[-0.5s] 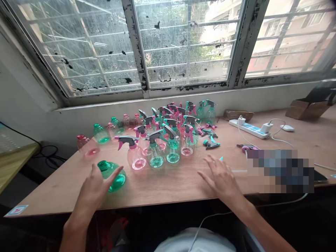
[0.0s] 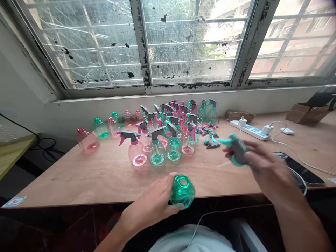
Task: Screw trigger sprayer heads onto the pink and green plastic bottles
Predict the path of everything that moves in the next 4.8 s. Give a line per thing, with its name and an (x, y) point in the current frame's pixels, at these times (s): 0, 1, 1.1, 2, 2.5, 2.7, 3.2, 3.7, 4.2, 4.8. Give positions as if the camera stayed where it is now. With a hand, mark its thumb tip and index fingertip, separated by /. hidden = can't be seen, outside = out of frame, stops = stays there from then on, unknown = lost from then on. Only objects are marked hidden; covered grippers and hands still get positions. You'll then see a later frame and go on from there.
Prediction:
green plastic bottle: (182, 192) (197, 207) (189, 201) (163, 193) (179, 181) (180, 177) (179, 182) (179, 173) stops
teal and grey trigger sprayer head: (236, 148) (201, 188) (202, 191) (200, 190) (210, 178) (213, 176) (211, 177) (214, 172) (210, 175) (209, 175)
white cable: (204, 215) (204, 215) (204, 215) (204, 215) outside (169, 214) (173, 224) stops
left hand: (182, 203)/(177, 183) (199, 232)/(197, 191) (193, 226)/(194, 184) (164, 218)/(155, 169) outside (108, 218)/(112, 221) (163, 230)/(165, 217) (181, 183)/(168, 157) (178, 186)/(163, 158) (177, 187)/(162, 157)
right hand: (242, 152)/(232, 143) (202, 196)/(192, 189) (205, 202)/(194, 196) (186, 200)/(183, 193) (197, 182)/(197, 178) (199, 180)/(198, 176) (198, 181)/(196, 176) (200, 175)/(197, 168) (197, 180)/(194, 173) (196, 178)/(194, 175)

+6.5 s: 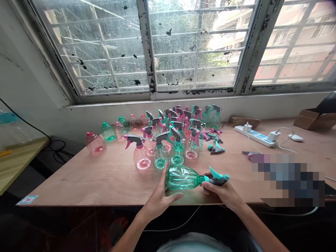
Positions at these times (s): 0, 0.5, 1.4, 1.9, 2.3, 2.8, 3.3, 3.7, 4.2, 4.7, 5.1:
left hand: (182, 192)/(167, 161) (183, 194)/(167, 162) (182, 191)/(169, 161) (183, 194)/(170, 161) (183, 193)/(171, 161) (181, 192)/(170, 161) (181, 193)/(170, 162) (180, 191)/(171, 163) (180, 192)/(171, 163) (178, 189)/(172, 163) (176, 185)/(171, 163)
right hand: (203, 183)/(200, 178) (205, 179)/(201, 179) (205, 177)/(204, 179) (205, 177)/(203, 179) (204, 179)/(202, 180) (204, 179)/(206, 186) (205, 178)/(201, 181) (205, 179)/(200, 180) (205, 178)/(201, 180) (206, 176)/(203, 183) (204, 181)/(201, 179)

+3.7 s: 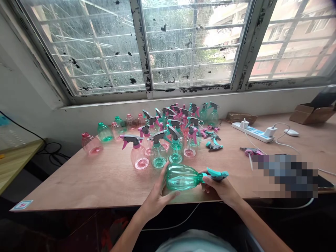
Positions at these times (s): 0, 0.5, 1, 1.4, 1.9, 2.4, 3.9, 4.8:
green plastic bottle: (182, 178) (184, 178) (185, 176) (183, 175) (184, 172) (184, 173) (179, 184) (188, 185)
teal and grey trigger sprayer head: (216, 176) (216, 174) (217, 173) (215, 176) (217, 174) (216, 175) (212, 186) (193, 180)
left hand: (178, 191)/(168, 162) (178, 191)/(169, 163) (176, 188)/(169, 163) (174, 184)/(168, 162) (172, 181)/(173, 173) (172, 181)/(172, 172) (177, 189)/(170, 166) (188, 203)/(181, 175)
right hand: (203, 177)/(198, 178) (203, 176)/(199, 178) (204, 174)/(201, 181) (202, 179)/(200, 177) (204, 176)/(205, 183) (202, 179)/(202, 184) (198, 190)/(195, 182) (203, 200)/(200, 178)

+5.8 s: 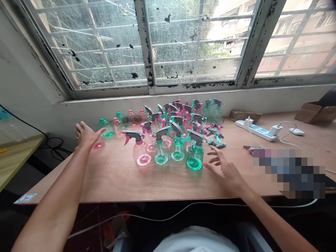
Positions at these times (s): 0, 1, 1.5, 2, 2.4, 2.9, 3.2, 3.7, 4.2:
pink plastic bottle: (97, 141) (109, 155) (153, 198) (192, 212) (177, 192) (178, 183) (179, 180) (179, 178) (181, 178)
pink and grey trigger sprayer head: (256, 150) (249, 151) (238, 157) (222, 167) (201, 180) (210, 187) (212, 180) stops
left hand: (106, 128)/(82, 123) (118, 149)/(104, 144) (158, 207)/(163, 167) (196, 230)/(209, 192) (187, 201)/(186, 177) (172, 183)/(167, 168) (173, 180)/(170, 165) (173, 182)/(165, 158) (176, 187)/(165, 159)
right hand: (206, 162)/(210, 146) (242, 149)/(249, 155) unknown

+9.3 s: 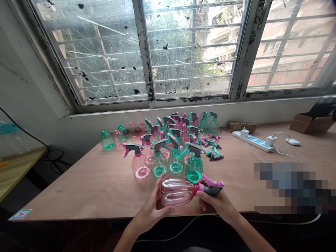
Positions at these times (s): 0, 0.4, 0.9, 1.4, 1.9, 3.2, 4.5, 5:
right hand: (198, 191)/(196, 184) (198, 191)/(197, 185) (199, 190)/(198, 184) (200, 190)/(199, 184) (200, 190)/(199, 185) (197, 194)/(196, 187) (199, 188)/(200, 193) (200, 184)/(201, 199)

